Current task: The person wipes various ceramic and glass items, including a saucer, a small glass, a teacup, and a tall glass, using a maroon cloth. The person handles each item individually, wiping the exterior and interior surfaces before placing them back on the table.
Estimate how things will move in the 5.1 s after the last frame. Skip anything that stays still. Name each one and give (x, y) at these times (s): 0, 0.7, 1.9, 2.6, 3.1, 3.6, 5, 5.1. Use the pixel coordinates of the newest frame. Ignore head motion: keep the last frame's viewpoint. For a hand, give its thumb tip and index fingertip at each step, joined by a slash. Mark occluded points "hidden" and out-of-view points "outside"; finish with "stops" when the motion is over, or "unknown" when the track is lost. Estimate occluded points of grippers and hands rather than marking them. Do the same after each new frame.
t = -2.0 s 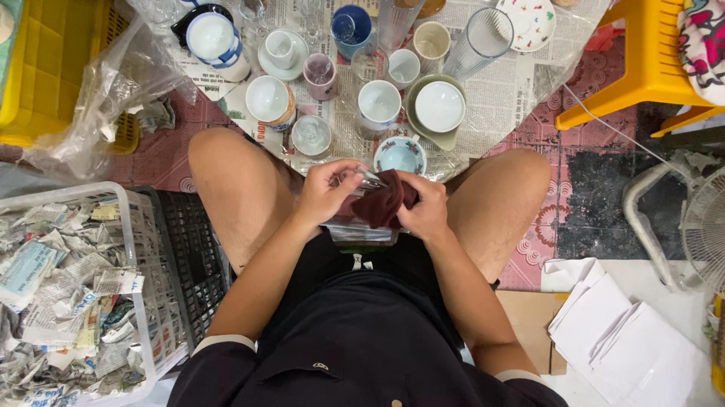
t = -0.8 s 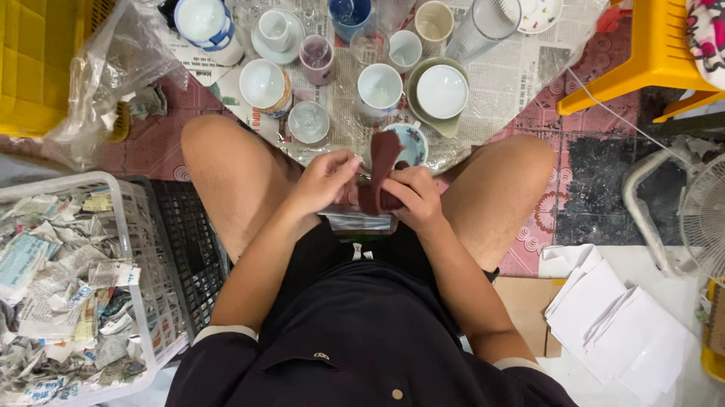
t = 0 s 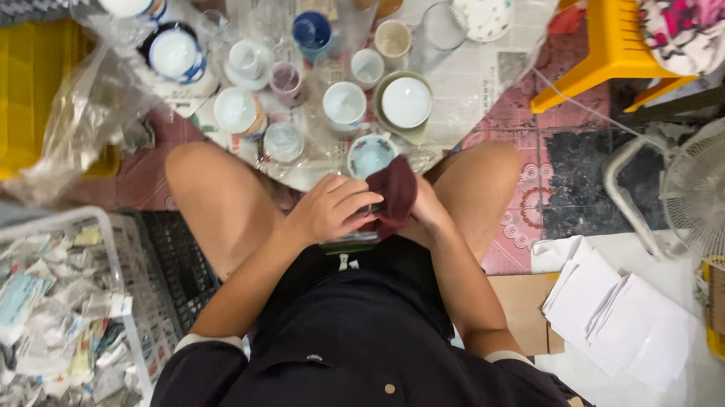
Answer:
maroon cloth: (393, 194) (526, 103) outside outside outside outside (503, 48) (487, 55)
small clear stemmed glass: (369, 207) (527, 58) outside outside outside outside stops
light blue floral teacup: (372, 157) (372, 157) (372, 157) (372, 157) (372, 157) (372, 157) (395, 142) (394, 141)
left hand: (370, 218)/(377, 194) (556, 42)/outside outside outside outside outside (390, 165)/(397, 154) (386, 161)/(391, 151)
right hand: (394, 169)/(378, 178) (534, 67)/(524, 63) outside outside outside outside (462, 6)/(466, 12) (450, 16)/(459, 9)

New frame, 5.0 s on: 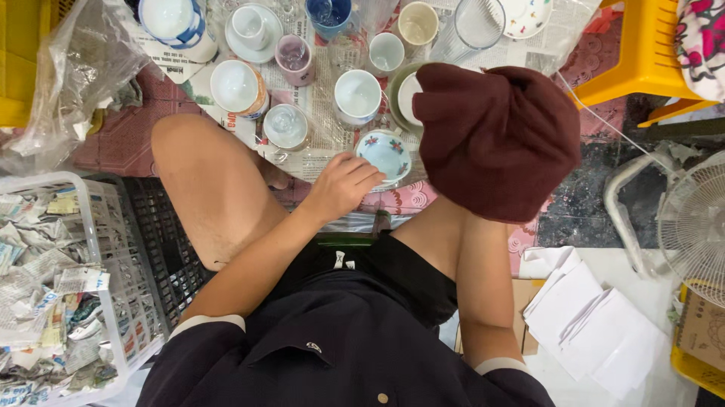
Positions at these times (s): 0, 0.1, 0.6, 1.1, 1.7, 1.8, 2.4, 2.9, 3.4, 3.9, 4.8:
maroon cloth: (498, 138) (481, 140) (370, 213) (379, 206) (392, 222) (395, 216) (405, 204) (401, 204) (370, 193) (362, 174) (370, 170)
light blue floral teacup: (382, 156) (376, 157) (301, 171) (311, 191) (358, 200) (368, 193) (385, 162) (378, 162) (335, 181) (341, 175) (343, 184)
left hand: (372, 186)/(381, 176) (368, 184)/(374, 175) (300, 137)/(318, 142) (320, 166)/(323, 158) (357, 188)/(358, 177) (372, 199)/(347, 187) outside/(378, 400) outside/(361, 389) (319, 171)/(343, 159) (346, 198)/(331, 145) (355, 200)/(343, 150)
right hand: (461, 83)/(464, 89) (447, 88)/(458, 84) (343, 198)/(343, 170) (352, 211)/(354, 220) (369, 195)/(368, 177) (374, 197)/(375, 175) (394, 187)/(389, 165) (408, 180)/(388, 164) (361, 206)/(357, 184) (352, 198)/(355, 185) (354, 206)/(358, 187)

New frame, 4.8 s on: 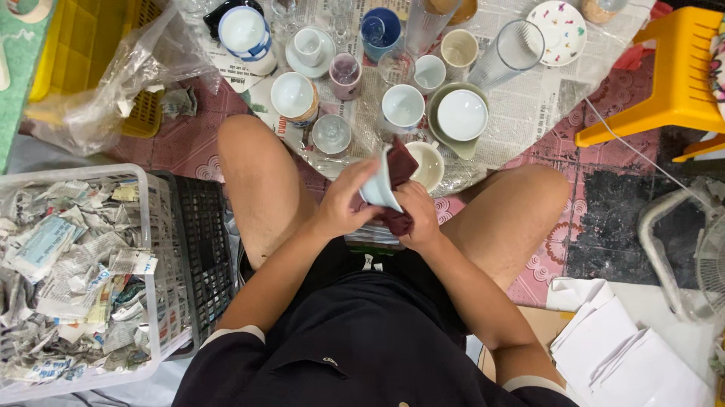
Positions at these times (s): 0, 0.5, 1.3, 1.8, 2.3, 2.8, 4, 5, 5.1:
maroon cloth: (399, 181) (389, 184) (380, 182) (355, 171) (359, 195) (363, 197) (375, 178) stops
light blue floral teacup: (379, 183) (372, 184) (361, 181) hidden hidden hidden (349, 181) (353, 190) (355, 187)
left hand: (383, 209)/(376, 159) (358, 174)/(379, 167) (345, 201)/(368, 156) (350, 181)/(385, 167) (386, 224)/(393, 202) (381, 208)/(392, 189) (348, 185)/(360, 164) (350, 179)/(368, 183) (353, 188)/(367, 181)
right hand: (381, 214)/(387, 196) (375, 216)/(382, 199) (363, 207)/(364, 190) (357, 227)/(335, 192) (369, 232)/(374, 180) (362, 240)/(370, 160) (380, 229)/(370, 202) (385, 225)/(377, 202) (383, 223)/(377, 202)

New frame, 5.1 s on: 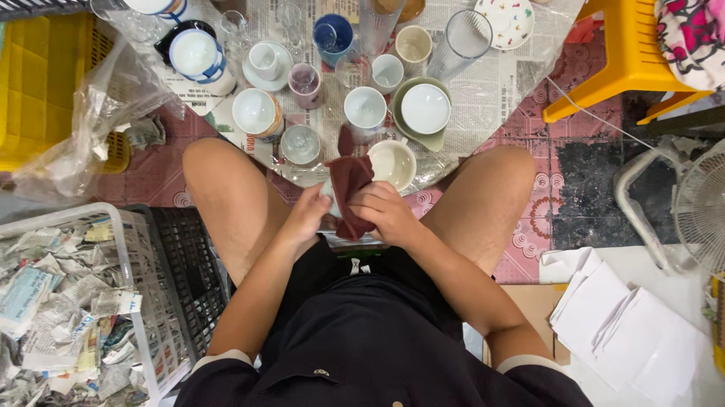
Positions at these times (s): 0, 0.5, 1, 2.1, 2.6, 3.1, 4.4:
maroon cloth: (350, 187) (363, 208) (363, 188) (366, 189) (362, 190) (369, 188) (374, 188)
light blue floral teacup: (330, 196) (352, 189) (343, 193) (349, 187) (341, 189) (347, 188) (355, 190)
left hand: (327, 197)/(343, 188) (344, 205)/(352, 180) (331, 197)/(346, 175) (345, 201)/(344, 171) (331, 198)/(348, 171) (330, 177)/(356, 183) (351, 198)/(359, 170)
right hand: (361, 228)/(352, 208) (371, 218)/(363, 192) (366, 227)/(366, 211) (368, 215)/(360, 196) (359, 218)/(354, 202) (365, 210)/(356, 190) (356, 218)/(375, 176)

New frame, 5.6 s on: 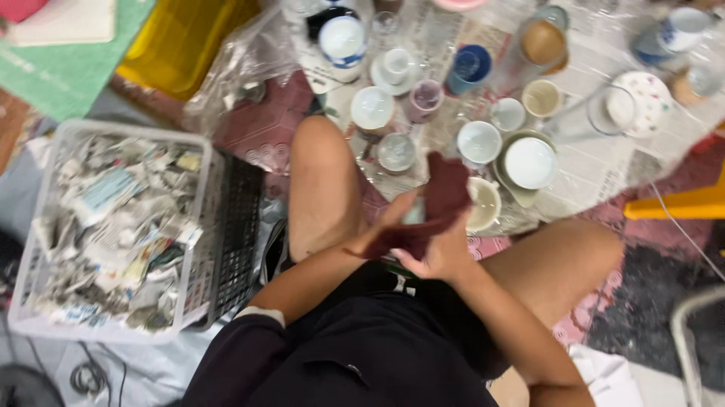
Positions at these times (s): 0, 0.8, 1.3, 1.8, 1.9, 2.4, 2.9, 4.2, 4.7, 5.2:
maroon cloth: (431, 213) (485, 195) (451, 194) (455, 186) (453, 193) (484, 224) (437, 244) (515, 168) (461, 203) (450, 214)
light blue floral teacup: (415, 211) (459, 200) (445, 189) (433, 179) (436, 175) (469, 194) (459, 217) (487, 197) (454, 200) (424, 202)
left hand: (402, 197)/(436, 186) (473, 213)/(495, 167) (460, 220)/(475, 195) (427, 205)/(432, 156) (435, 205)/(444, 152) (473, 222)/(483, 168) (461, 216)/(469, 189) (458, 211)/(467, 162) (431, 205)/(423, 197) (437, 218)/(443, 217)
right hand: (402, 253)/(401, 231) (485, 227)/(467, 194) (435, 230)/(453, 192) (437, 218)/(442, 197) (437, 219)/(439, 204) (500, 227)/(475, 192) (440, 242)/(433, 226) (484, 193)/(499, 161) (433, 221)/(441, 166) (395, 236)/(443, 180)

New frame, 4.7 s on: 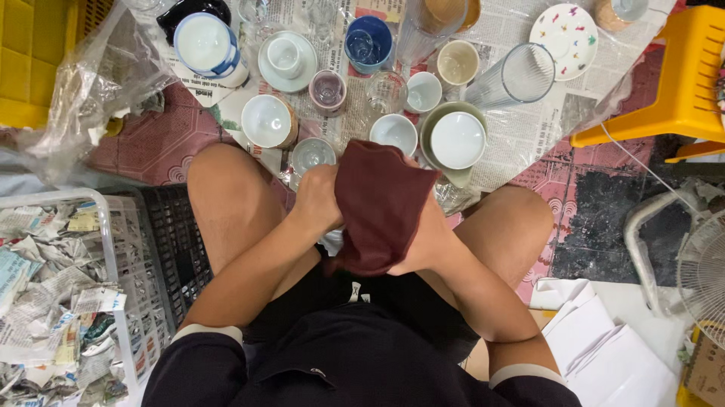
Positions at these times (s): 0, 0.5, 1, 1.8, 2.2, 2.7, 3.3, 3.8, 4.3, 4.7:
maroon cloth: (379, 207) (375, 212) (387, 222) (397, 201) (398, 199) (408, 209) (406, 189) (407, 190) (405, 213) (408, 188)
light blue floral teacup: (377, 191) (347, 201) (362, 241) (362, 205) (359, 210) (377, 221) (380, 188) (369, 203) (378, 220) (376, 183)
left hand: (360, 192)/(350, 186) (367, 210)/(373, 206) (377, 224)/(369, 238) (365, 193)/(356, 181) (360, 194)/(355, 186) (393, 241)/(402, 238) (381, 196)/(387, 179) (372, 187)/(360, 184) (395, 239)/(408, 230) (381, 189)/(383, 178)
right hand: (357, 233)/(346, 173) (326, 250)/(357, 179) (356, 216)/(343, 197) (389, 201)/(378, 180) (393, 191)/(386, 181) (379, 256)/(365, 225) (427, 175)/(411, 172) (393, 190)/(380, 173) (369, 214)/(361, 176) (408, 194)/(407, 163)

